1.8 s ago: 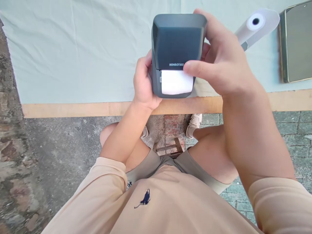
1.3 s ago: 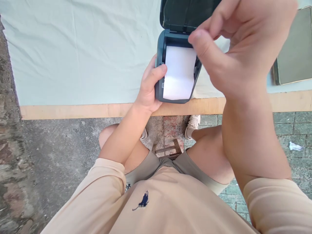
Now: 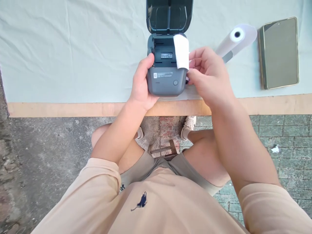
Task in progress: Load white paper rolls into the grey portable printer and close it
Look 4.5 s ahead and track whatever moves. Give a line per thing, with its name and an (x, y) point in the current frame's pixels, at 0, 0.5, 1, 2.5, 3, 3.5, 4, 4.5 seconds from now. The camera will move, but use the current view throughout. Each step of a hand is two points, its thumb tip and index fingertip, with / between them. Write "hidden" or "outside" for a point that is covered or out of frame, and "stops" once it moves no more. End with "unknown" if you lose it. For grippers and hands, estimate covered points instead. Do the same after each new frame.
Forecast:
grey portable printer: (167, 62) (166, 62) (162, 60) (160, 60) (160, 59) (167, 61) (168, 65) (162, 62)
white paper roll with wide black core: (185, 57) (191, 61) hidden (199, 61) stops
white paper roll with narrow core: (233, 42) (233, 42) (233, 42) (233, 42) (221, 33) (204, 21) (181, 60) (163, 66)
left hand: (144, 48)/(165, 54) (144, 51)/(164, 52) (145, 51)/(164, 51) (134, 45)/(160, 52) (138, 43)/(161, 52) (154, 54)/(166, 54) (160, 64)/(163, 58) (156, 62)/(162, 58)
right hand: (189, 73)/(189, 63) (184, 75)/(194, 51) unknown

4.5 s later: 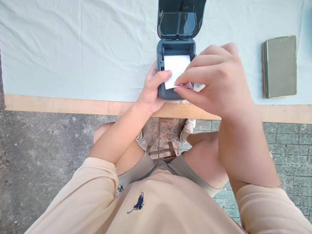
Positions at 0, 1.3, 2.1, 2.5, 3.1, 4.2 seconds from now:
grey portable printer: (176, 65) (182, 71) (188, 70) (177, 67) (178, 65) (183, 71)
white paper roll with wide black core: (211, 68) (211, 68) (211, 68) (211, 68) (211, 68) (192, 66)
white paper roll with narrow core: (177, 69) (178, 87) (192, 77) (211, 70) (246, 56) (246, 56)
left hand: (171, 64)/(176, 61) (164, 62)/(177, 65) (178, 68)/(185, 61) (161, 57)/(179, 60) (161, 57)/(178, 57) (176, 68)/(178, 60)
right hand: (178, 84)/(184, 91) (189, 86)/(188, 54) (198, 76)/(189, 62) unknown

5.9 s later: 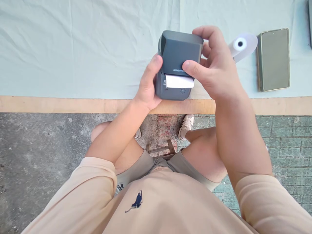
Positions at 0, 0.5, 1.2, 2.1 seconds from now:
white paper roll with wide black core: (179, 81) (178, 80) (187, 72) (210, 66)
left hand: (161, 54)/(175, 53) (155, 57)/(164, 62) (173, 65)/(180, 57) (156, 51)/(176, 52)
right hand: (182, 66)/(194, 38) (188, 76)/(196, 32) (190, 75)/(182, 64) (201, 78)/(208, 62)

